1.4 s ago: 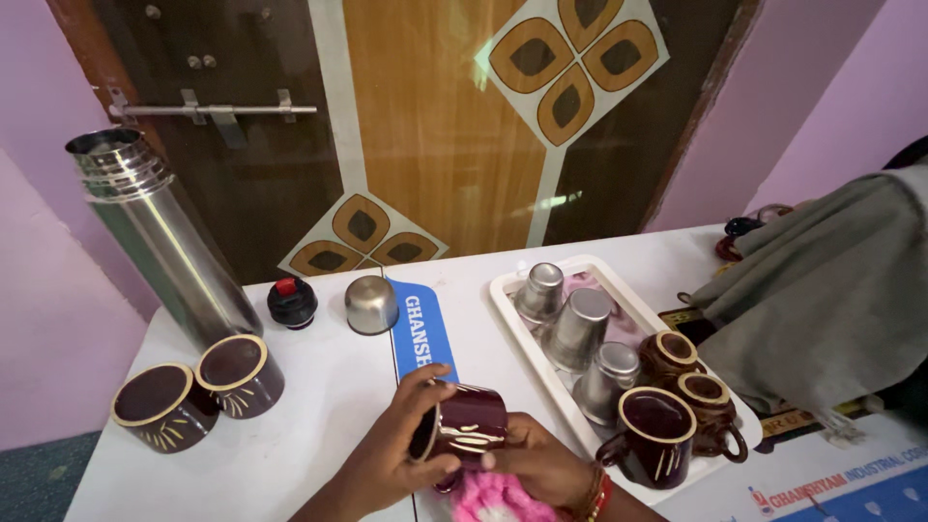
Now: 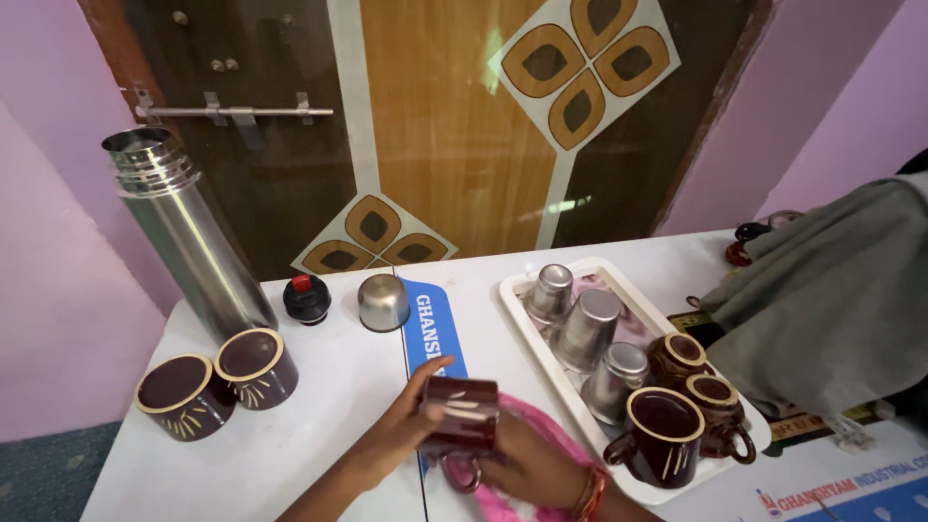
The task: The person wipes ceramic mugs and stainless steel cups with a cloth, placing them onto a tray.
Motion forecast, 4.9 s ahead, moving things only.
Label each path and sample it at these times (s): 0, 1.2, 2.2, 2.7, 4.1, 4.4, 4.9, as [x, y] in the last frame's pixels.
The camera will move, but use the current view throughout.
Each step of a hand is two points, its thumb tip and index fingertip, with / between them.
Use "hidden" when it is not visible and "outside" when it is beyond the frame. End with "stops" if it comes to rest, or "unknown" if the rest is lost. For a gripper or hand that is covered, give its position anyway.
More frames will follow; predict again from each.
dark brown ceramic mug: [461, 415] [452, 412] [450, 412] [461, 403] [469, 433] [453, 452] [445, 395]
pink and white cloth: [529, 457] [535, 458] [541, 456] [515, 472] [524, 451] [513, 441] [510, 432]
left hand: [444, 408]/[449, 367] [437, 395]/[444, 370] [424, 387]/[450, 387] [447, 445]/[437, 366] [401, 399]/[458, 367] [411, 383]/[410, 392] [445, 418]/[443, 370]
right hand: [470, 471]/[439, 436] [481, 457]/[465, 440] [472, 457]/[448, 434] [479, 445]/[471, 412] [483, 477]/[480, 395] outside/[466, 399] [481, 458]/[488, 409]

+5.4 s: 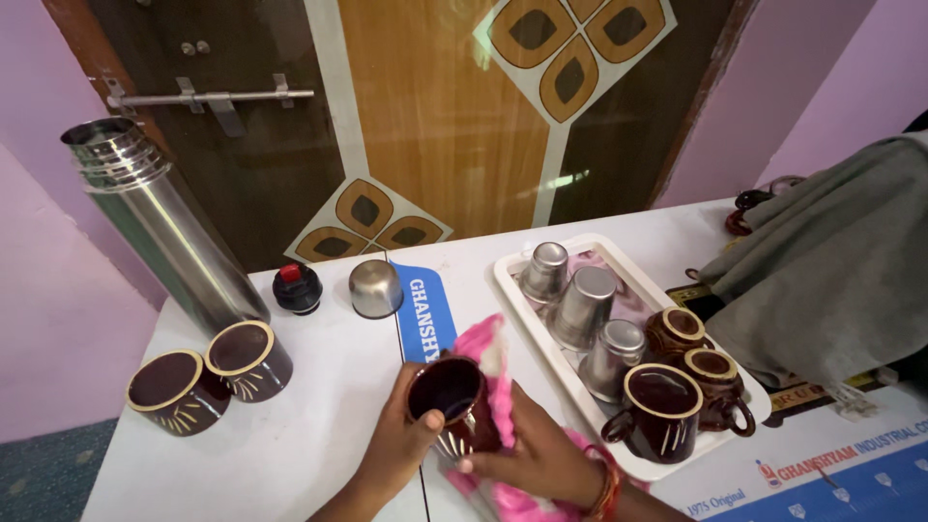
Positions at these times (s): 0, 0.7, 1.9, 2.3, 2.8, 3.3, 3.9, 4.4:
dark brown ceramic mug: [452, 406] [464, 400] [446, 392] [454, 391] [460, 396] [447, 396] [425, 382] [461, 394]
pink and white cloth: [505, 428] [515, 440] [506, 442] [486, 472] [517, 444] [494, 450] [472, 444] [496, 468]
left hand: [439, 415]/[446, 373] [473, 454]/[463, 378] [430, 391]/[448, 373] [445, 439]/[453, 361] [477, 440]/[436, 351] [444, 418]/[441, 360] [409, 377]/[417, 358] [469, 427]/[436, 349]
right hand: [469, 470]/[462, 383] [494, 447]/[491, 421] [498, 444]/[487, 398] [503, 455]/[494, 433] [507, 379]/[498, 339] [491, 441]/[501, 381] [466, 452]/[452, 425] [501, 391]/[487, 365]

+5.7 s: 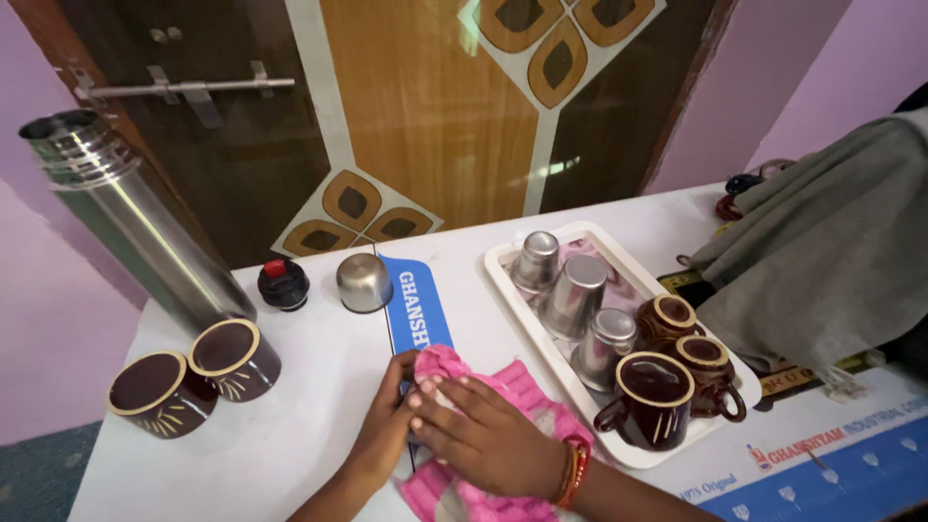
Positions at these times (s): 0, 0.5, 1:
dark brown ceramic mug: [425, 399] [441, 383] [478, 426]
pink and white cloth: [490, 435] [495, 454] [520, 407]
left hand: [424, 381]/[427, 357] [437, 394]/[405, 351] [484, 463]/[475, 379]
right hand: [443, 453]/[420, 411] [471, 415]/[477, 351] [523, 360]/[505, 330]

